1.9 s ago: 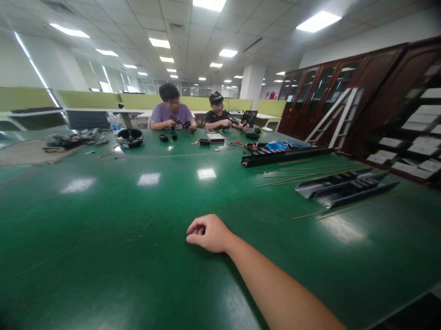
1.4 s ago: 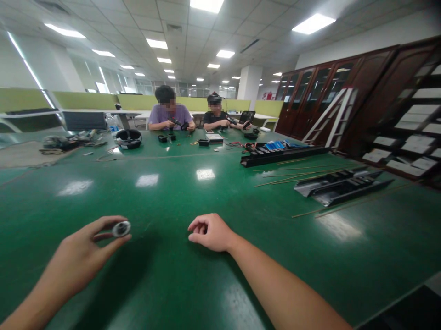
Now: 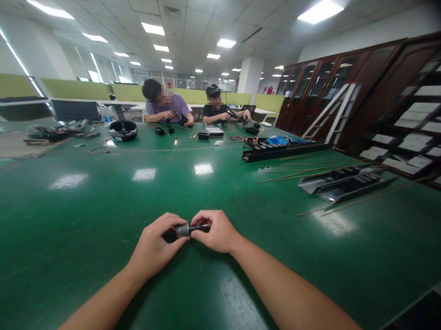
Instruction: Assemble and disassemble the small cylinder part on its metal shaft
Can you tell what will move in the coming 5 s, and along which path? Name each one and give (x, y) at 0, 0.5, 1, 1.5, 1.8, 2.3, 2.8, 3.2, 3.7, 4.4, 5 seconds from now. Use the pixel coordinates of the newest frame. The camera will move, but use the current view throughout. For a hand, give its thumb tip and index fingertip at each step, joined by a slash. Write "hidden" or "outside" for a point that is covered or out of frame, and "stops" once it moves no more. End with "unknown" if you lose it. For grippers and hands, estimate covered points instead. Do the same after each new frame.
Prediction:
small metal cylinder on shaft: (185, 231) (184, 232) (184, 233) (184, 233) (184, 232) (183, 232) (183, 232) (182, 230) (181, 228) (179, 226) (178, 224)
left hand: (187, 235)/(187, 226) (186, 236)/(187, 227) (186, 236)/(186, 227) (187, 237)/(186, 227) (186, 236)/(186, 227) (186, 237)/(185, 227) (185, 236)/(185, 226) (184, 234)/(183, 225) (184, 233)/(183, 223) (183, 231)/(181, 221) (180, 228)/(178, 219)
right hand: (194, 234)/(191, 228) (192, 235)/(190, 230) (192, 236)/(191, 231) (192, 235)/(191, 231) (193, 235)/(192, 232) (193, 235)/(192, 231) (194, 235)/(193, 231) (194, 233)/(193, 230) (194, 230)/(195, 229) (197, 227)/(197, 226) (198, 224)/(199, 224)

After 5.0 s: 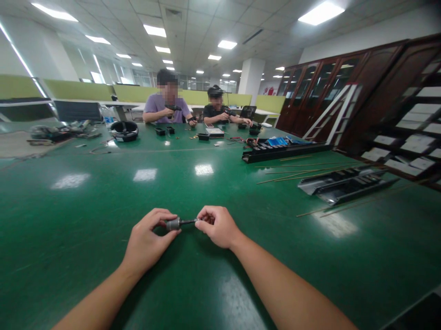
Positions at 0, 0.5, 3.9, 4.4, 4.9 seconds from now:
small metal cylinder on shaft: hidden hidden hidden (131, 231) (181, 229)
right hand: (197, 224)/(198, 224) (198, 222)/(199, 223) (190, 238)/(188, 231) (191, 239)/(188, 230) (192, 235)/(188, 222)

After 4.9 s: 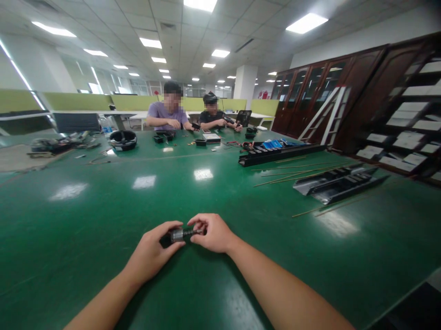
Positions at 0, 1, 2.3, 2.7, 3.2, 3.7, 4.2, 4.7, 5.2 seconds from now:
small metal cylinder on shaft: (181, 235) (179, 235) (157, 222) (181, 233) (180, 238) stops
left hand: (180, 242)/(181, 226) (181, 243)/(181, 230) (150, 223)/(161, 219) (181, 240)/(179, 229) (179, 240)/(177, 240) stops
right hand: (192, 240)/(188, 227) (190, 244)/(186, 232) (190, 245)/(185, 232) (191, 244)/(185, 232) stops

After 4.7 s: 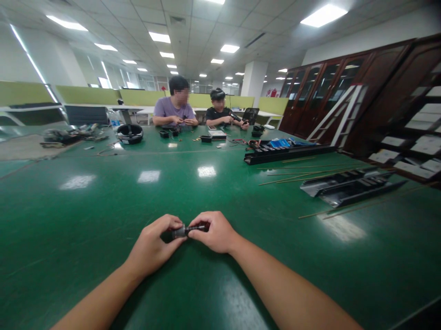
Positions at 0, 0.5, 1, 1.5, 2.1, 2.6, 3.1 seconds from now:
left hand: (183, 236)/(180, 232) (183, 236)/(180, 230) (183, 236)/(179, 230) (181, 235)/(178, 229) (181, 233)/(177, 227) (180, 233)/(177, 225) (180, 232)/(176, 223)
right hand: (190, 234)/(189, 229) (191, 233)/(190, 230) (192, 233)/(191, 229) (193, 232)/(191, 227) (191, 232)/(193, 225) (193, 230)/(194, 223) (195, 228)/(196, 222)

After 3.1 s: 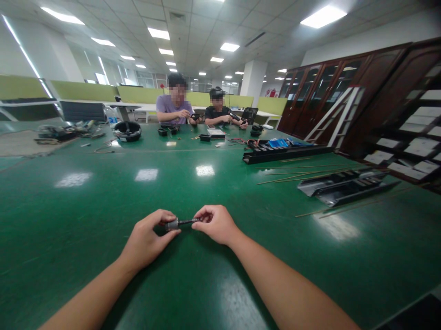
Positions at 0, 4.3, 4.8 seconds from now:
right hand: (193, 226)/(194, 220) (205, 212)/(207, 226) (207, 228)/(200, 234)

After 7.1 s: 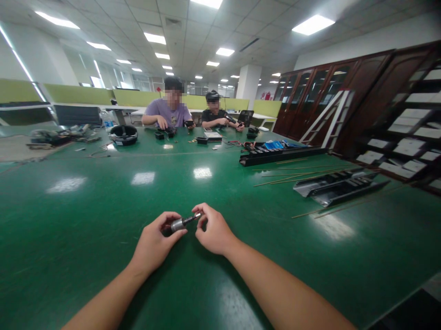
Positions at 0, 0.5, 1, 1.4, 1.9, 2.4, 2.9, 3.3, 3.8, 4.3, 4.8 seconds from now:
right hand: (199, 231)/(193, 214) (196, 231)/(191, 222) (193, 230)/(189, 224) (191, 228)/(189, 226) (190, 227)/(189, 225) (191, 226)/(189, 224) (192, 226)/(190, 224) (193, 226)/(191, 224) (191, 226)/(191, 223) (192, 224)/(193, 222) (194, 222)/(194, 221)

